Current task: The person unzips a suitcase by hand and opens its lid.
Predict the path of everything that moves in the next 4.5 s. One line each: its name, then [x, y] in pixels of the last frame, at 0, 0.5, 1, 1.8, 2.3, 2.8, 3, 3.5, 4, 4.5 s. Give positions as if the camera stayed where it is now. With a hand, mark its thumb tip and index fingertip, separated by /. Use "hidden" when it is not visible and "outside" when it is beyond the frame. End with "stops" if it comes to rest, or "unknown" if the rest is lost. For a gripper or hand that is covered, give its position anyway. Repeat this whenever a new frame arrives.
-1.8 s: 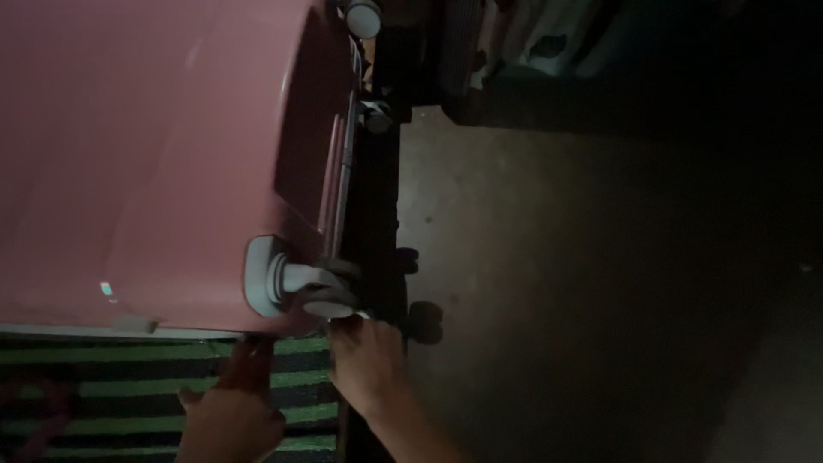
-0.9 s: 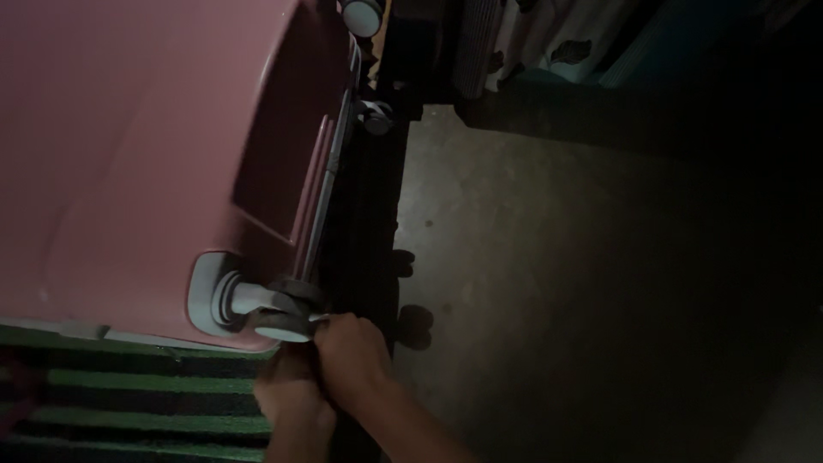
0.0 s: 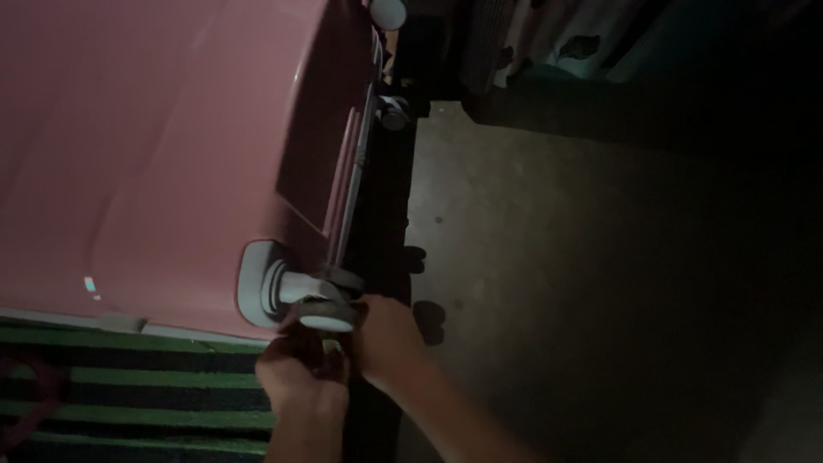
pink hard-shell suitcase: [167, 161] [117, 149] [59, 143] outside outside outside [14, 128] [11, 156] outside outside
left hand: [290, 332]/[301, 326] [199, 356]/[216, 319] [109, 373]/[129, 339] [48, 382]/[59, 381] [92, 345]/[116, 327] [58, 329]/[104, 315] [45, 330]/[86, 316] outside/[1, 308] outside outside
right hand: [348, 334]/[356, 331] [292, 367]/[309, 372] [203, 382]/[209, 384] [159, 315]/[183, 320] [180, 325]/[186, 325] [199, 308]/[204, 316] [212, 305]/[213, 316] [150, 326]/[151, 326] [152, 331]/[145, 334] [152, 319]/[151, 319]

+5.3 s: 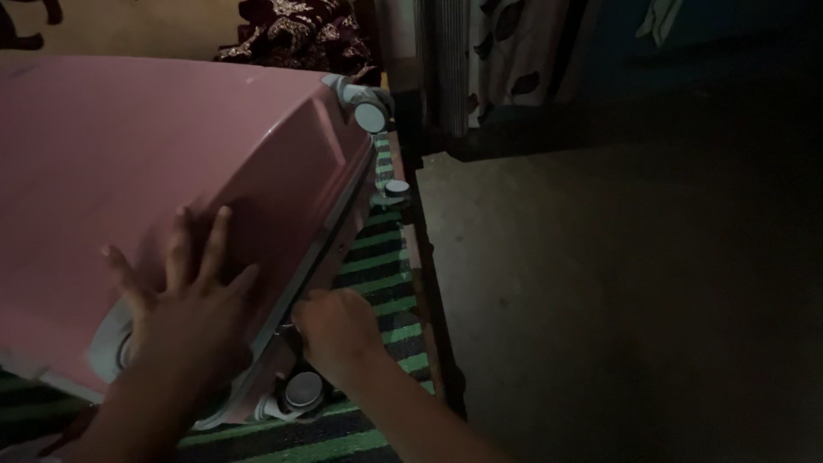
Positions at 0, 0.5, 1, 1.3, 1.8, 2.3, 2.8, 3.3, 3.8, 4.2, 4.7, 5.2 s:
pink hard-shell suitcase: [174, 219] [186, 211] [210, 204] [211, 200] [179, 216] [114, 239] [116, 244] [125, 234] [129, 231] [132, 231] [154, 227] [117, 233]
left hand: [233, 348]/[251, 274] [227, 343]/[237, 279] [288, 268]/[296, 212] [293, 267]/[304, 202] [277, 309]/[271, 235] [219, 348]/[217, 269] [283, 313]/[247, 230] [275, 319]/[242, 235] [291, 311]/[280, 223] [303, 323]/[298, 244] [293, 339]/[298, 258] [177, 389]/[205, 305]
right hand: [302, 336]/[302, 325] [338, 275]/[336, 278] [351, 272]/[352, 276] [359, 265]/[360, 262] [334, 287]/[346, 289] [323, 302]/[321, 300] [286, 313]/[296, 313] [319, 292]/[315, 293] [319, 314]/[307, 299] [341, 325]/[325, 307] [347, 320]/[337, 305] [271, 360]/[265, 347]

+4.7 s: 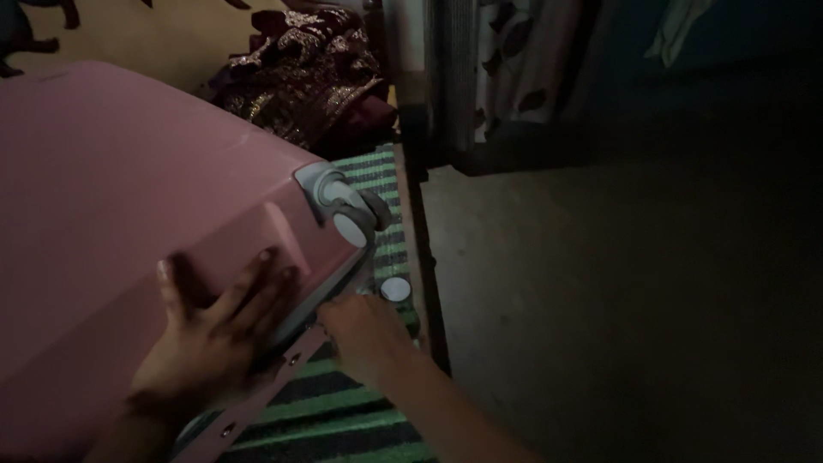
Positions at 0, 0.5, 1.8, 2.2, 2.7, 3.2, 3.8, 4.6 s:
pink hard-shell suitcase: [148, 251] [112, 254] [103, 265] [122, 263] [74, 273] [75, 275] [85, 275] [97, 269]
left hand: [286, 365]/[293, 283] [167, 413]/[199, 326] [280, 254]/[255, 199] [270, 262]/[266, 268] [259, 343]/[285, 310] [218, 370]/[244, 327] [219, 295]/[215, 259] [235, 338]/[227, 271]
right hand: [343, 345]/[332, 330] [263, 385]/[258, 371] [291, 351]/[278, 349] [296, 359]/[295, 350] [300, 368]/[285, 366] [325, 347]/[320, 345] [265, 427]/[277, 285] [286, 407]/[294, 321]

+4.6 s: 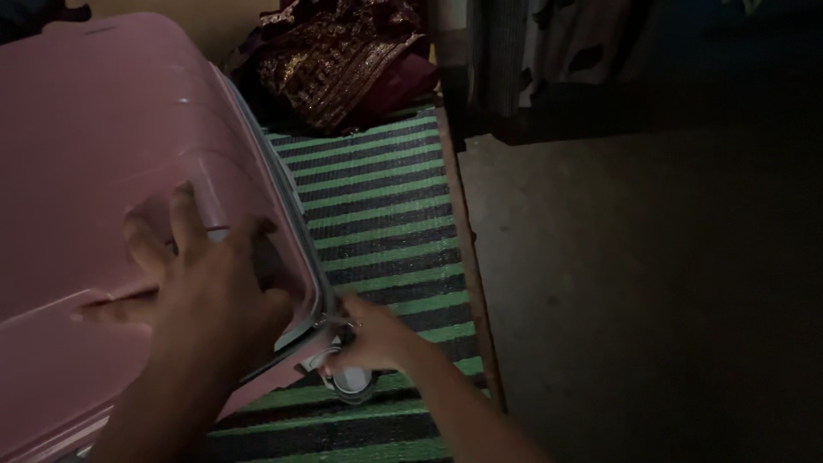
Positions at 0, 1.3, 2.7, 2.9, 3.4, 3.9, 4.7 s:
pink hard-shell suitcase: [141, 225] [199, 216] [85, 243] [73, 243] [79, 239] [85, 235] [87, 236]
left hand: [276, 299]/[267, 232] [386, 322]/[382, 306] [175, 358]/[162, 285] [200, 301]/[190, 237] [216, 297]/[199, 212] [222, 294]/[214, 221] [218, 291]/[210, 230]
right hand: [322, 371]/[328, 288] [366, 364]/[384, 342] [264, 400]/[279, 385] [251, 439]/[247, 377] [271, 429]/[265, 408] [260, 444]/[264, 421] [245, 457]/[262, 454]

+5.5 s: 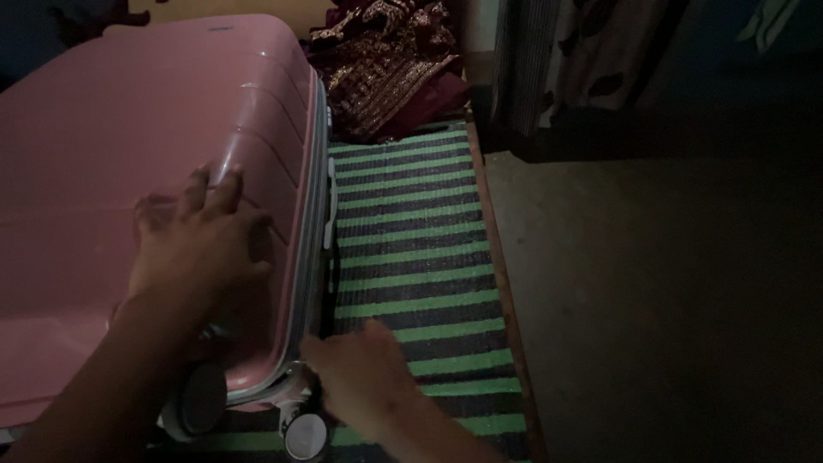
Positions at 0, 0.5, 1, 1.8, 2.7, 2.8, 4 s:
pink hard-shell suitcase: [161, 212] [171, 212] [171, 208] [173, 212] [185, 216] [191, 214] [226, 183]
left hand: [269, 273]/[266, 221] [270, 256]/[262, 221] [271, 295]/[262, 221] [293, 327]/[269, 247] [263, 337]/[275, 285] [264, 326]/[278, 229] [264, 290]/[269, 195]
right hand: [318, 387]/[314, 370] [334, 320]/[331, 315] [333, 313]/[335, 299] [336, 302]/[334, 293] [312, 367]/[311, 369] [309, 364]/[311, 367] [358, 252]/[355, 254]

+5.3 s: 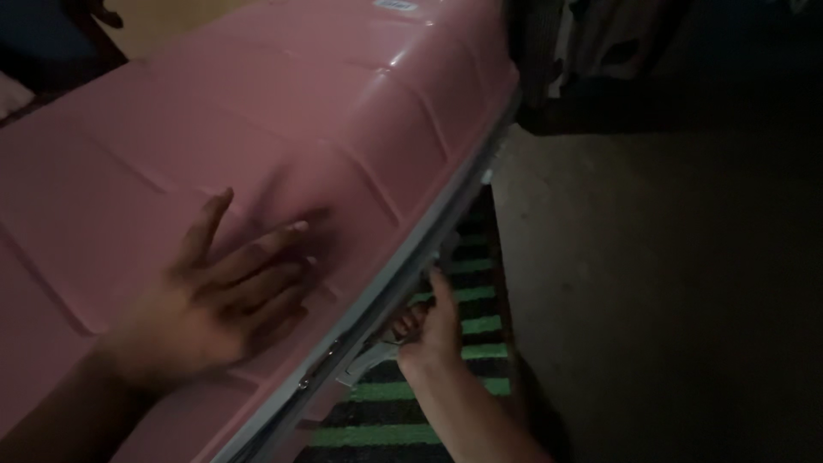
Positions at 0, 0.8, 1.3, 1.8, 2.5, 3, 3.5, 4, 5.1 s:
pink hard-shell suitcase: [238, 206] [243, 207] [228, 199] [221, 202] [213, 197] [218, 189] [219, 192] [222, 184] [263, 168]
left hand: [292, 311]/[299, 286] [238, 287]/[272, 219] [255, 278]/[285, 220] [253, 275]/[285, 215] [254, 280]/[291, 215] [261, 279]/[291, 225] [262, 277]/[289, 218] [258, 274]/[286, 218] [258, 273]/[282, 220]
right hand: [434, 268]/[422, 300] [383, 259]/[371, 287] [244, 359]/[272, 360] [222, 369]/[266, 347] [212, 391]/[253, 353] [245, 371]/[272, 337] [260, 366]/[271, 358] [250, 388]/[267, 388] [321, 306]/[329, 311]

